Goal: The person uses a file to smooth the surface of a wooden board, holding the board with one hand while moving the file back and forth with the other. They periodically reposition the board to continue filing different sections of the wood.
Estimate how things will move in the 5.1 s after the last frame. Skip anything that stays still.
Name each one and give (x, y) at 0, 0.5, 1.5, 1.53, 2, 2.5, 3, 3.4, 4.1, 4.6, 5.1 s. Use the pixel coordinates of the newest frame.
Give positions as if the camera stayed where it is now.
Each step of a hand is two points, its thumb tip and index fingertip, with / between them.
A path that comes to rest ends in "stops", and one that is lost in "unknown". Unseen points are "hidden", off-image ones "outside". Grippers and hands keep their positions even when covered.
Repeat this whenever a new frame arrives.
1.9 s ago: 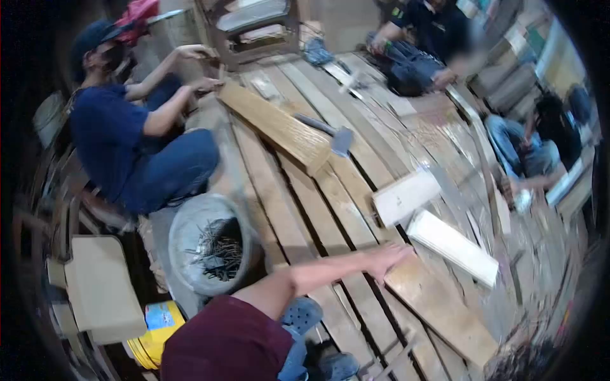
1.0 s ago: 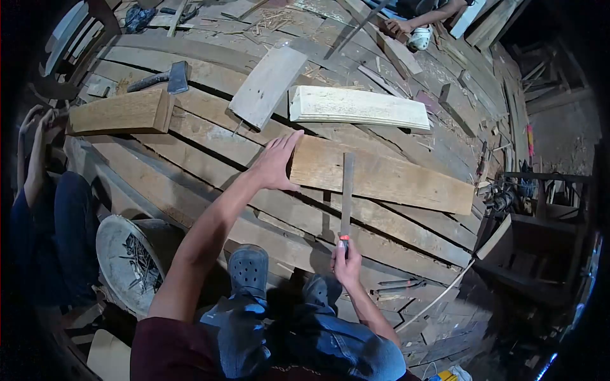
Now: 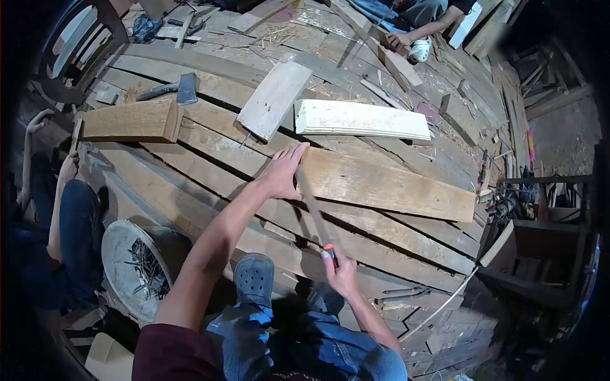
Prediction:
metal file with red and black handle: (315, 215) (387, 210) (337, 215) (336, 211) (332, 201) (340, 207) (341, 203) (330, 197) (327, 193) (334, 196) (335, 190)
long light-brown wooden board: (389, 187) (384, 190) (358, 207) stops
left hand: (302, 197)/(306, 141) (305, 198)/(307, 145) (326, 236)/(320, 246) (325, 236)/(321, 245) (317, 219)/(315, 228) (331, 228)/(322, 239) (330, 229)/(319, 245) (323, 220)/(317, 227) (318, 214)/(323, 233) (319, 225)/(317, 238) (309, 204)/(292, 169)
right hand: (325, 254)/(328, 248) (373, 244)/(373, 240) (312, 243)/(310, 235) (313, 244)/(311, 236) (317, 244)/(313, 237) (336, 217)/(338, 212) (340, 209)/(340, 212) (328, 225)/(323, 225) (321, 224)/(316, 215) (336, 217)/(326, 220) (336, 221)/(327, 230)

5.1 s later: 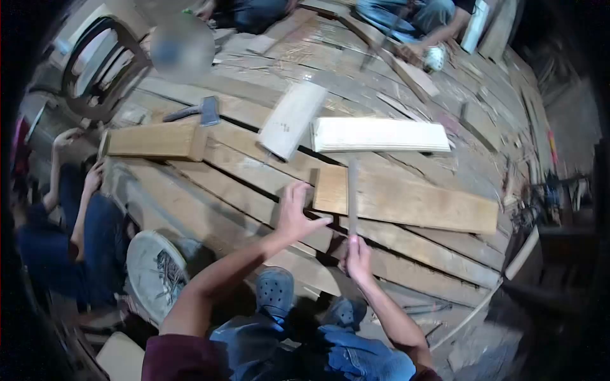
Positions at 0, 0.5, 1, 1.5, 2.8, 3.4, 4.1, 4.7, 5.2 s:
metal file with red and black handle: (353, 206) (366, 223) (400, 219) (433, 226) (330, 212) (333, 217) (321, 215) (319, 211) (320, 209)
long light-brown wooden board: (408, 200) (423, 203) (420, 206) (421, 204) (403, 200) stops
left hand: (326, 219)/(308, 186) (331, 215)/(331, 161) (328, 211)/(334, 161) (327, 213)/(334, 162) (302, 206)/(289, 159) (300, 212)/(294, 193) (309, 239)/(315, 259) (310, 249)/(315, 268) (309, 246)/(312, 268)
right hand: (354, 236)/(345, 245) (371, 256)/(370, 257) (395, 251)/(392, 253) (425, 252)/(417, 258) (342, 246)/(345, 249) (334, 248)/(328, 259) (313, 243)/(307, 250) (312, 233)/(325, 227) (284, 208)/(308, 176)

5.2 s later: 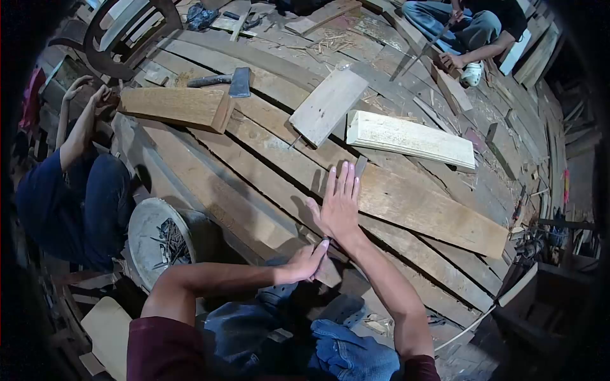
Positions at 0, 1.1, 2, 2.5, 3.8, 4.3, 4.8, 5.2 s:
metal file with red and black handle: (344, 205) (351, 192) (349, 204) (356, 199) (370, 200) (370, 202) (369, 206) (368, 213)
left hand: (325, 240)/(323, 262) (342, 221)/(344, 243) (335, 235)/(335, 257) (343, 228)/(342, 248) (356, 228)/(353, 249) (356, 231)/(352, 251) (356, 235)/(351, 254) (354, 242)/(350, 261)
right hand: (308, 197)/(338, 169) (313, 183)/(339, 150) (311, 196)/(338, 162) (318, 187)/(346, 154) (334, 187)/(363, 155) (335, 192)/(361, 159) (334, 196)/(361, 164) (334, 203)/(361, 172)

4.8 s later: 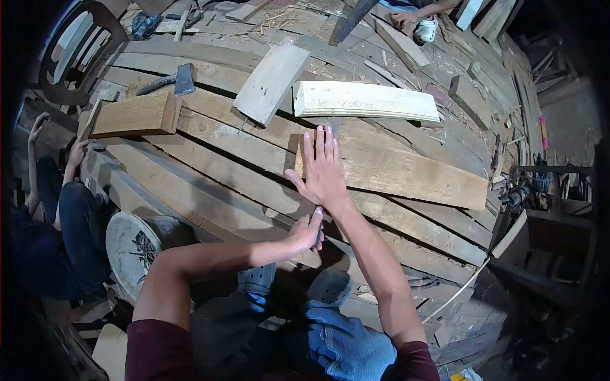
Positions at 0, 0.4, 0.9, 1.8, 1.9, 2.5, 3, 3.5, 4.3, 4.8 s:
metal file with red and black handle: (327, 174) (327, 182) (329, 183) (330, 184) (314, 183) (305, 191) (322, 185) (332, 185) (333, 201) (333, 200)
left hand: (320, 207)/(320, 228) (320, 215)/(321, 235) (325, 234)/(318, 236) (307, 221)/(301, 217) (309, 238)/(304, 233) (312, 256)/(305, 251) (311, 252)/(303, 247) (310, 222)/(300, 219) (309, 232)/(299, 231) (309, 233)/(299, 232)
right hand: (287, 170)/(310, 133) (288, 178)/(310, 141) (317, 226)/(335, 211) (322, 224)/(322, 227) (313, 223)/(315, 224) (314, 235)/(318, 230) (323, 226)/(326, 226) (331, 231)/(334, 226) (332, 246)/(336, 242) (332, 246)/(337, 239)

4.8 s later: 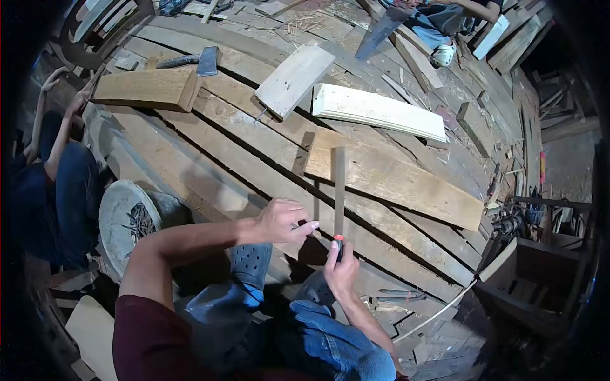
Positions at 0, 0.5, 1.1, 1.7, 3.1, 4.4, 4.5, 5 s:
metal file with red and black handle: (339, 200) (353, 207) (344, 207) (362, 199) (322, 190) (319, 203) (318, 202) (317, 193)
left hand: (316, 227)/(306, 225) (315, 224)/(305, 221) (313, 227)/(306, 224) (311, 232)/(306, 228) (316, 230)/(314, 227) (308, 192)/(302, 190) (305, 187)/(302, 189) (299, 176)/(293, 180)
right hand: (333, 244)/(338, 239) (346, 248)/(351, 243) (347, 249)/(352, 245) (358, 239)/(361, 240) (321, 233)/(319, 230) (316, 242)/(311, 246) (317, 241)/(312, 247) (315, 234)/(310, 240)

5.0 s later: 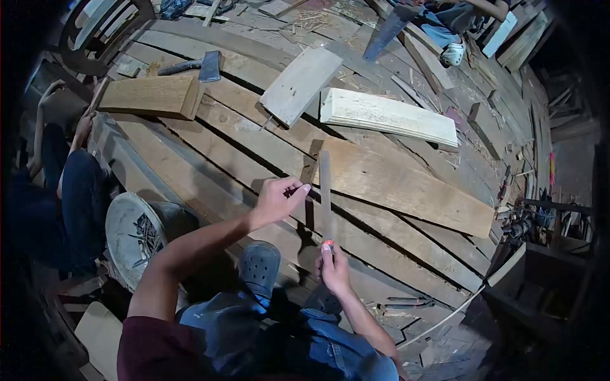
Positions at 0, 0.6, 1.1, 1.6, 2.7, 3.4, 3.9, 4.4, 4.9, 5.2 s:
metal file with red and black handle: (326, 204) (322, 203) (325, 212) (331, 180) (375, 194) (395, 230) (419, 206) (414, 229) (428, 200) (428, 194)
left hand: (307, 188)/(301, 192) (307, 183)/(303, 190) (304, 183)/(301, 189) (309, 185)/(303, 192) (337, 196)/(333, 192) (361, 198)/(379, 154) (364, 201)/(381, 151) stops
right hand: (323, 246)/(318, 252) (320, 245)/(314, 253) (324, 253)/(322, 258) (327, 223)/(319, 229) (366, 230)/(357, 232) (387, 260)/(378, 268) (409, 235)/(398, 244) (405, 249)/(395, 256) (415, 231)/(405, 240) (415, 229)/(406, 238)

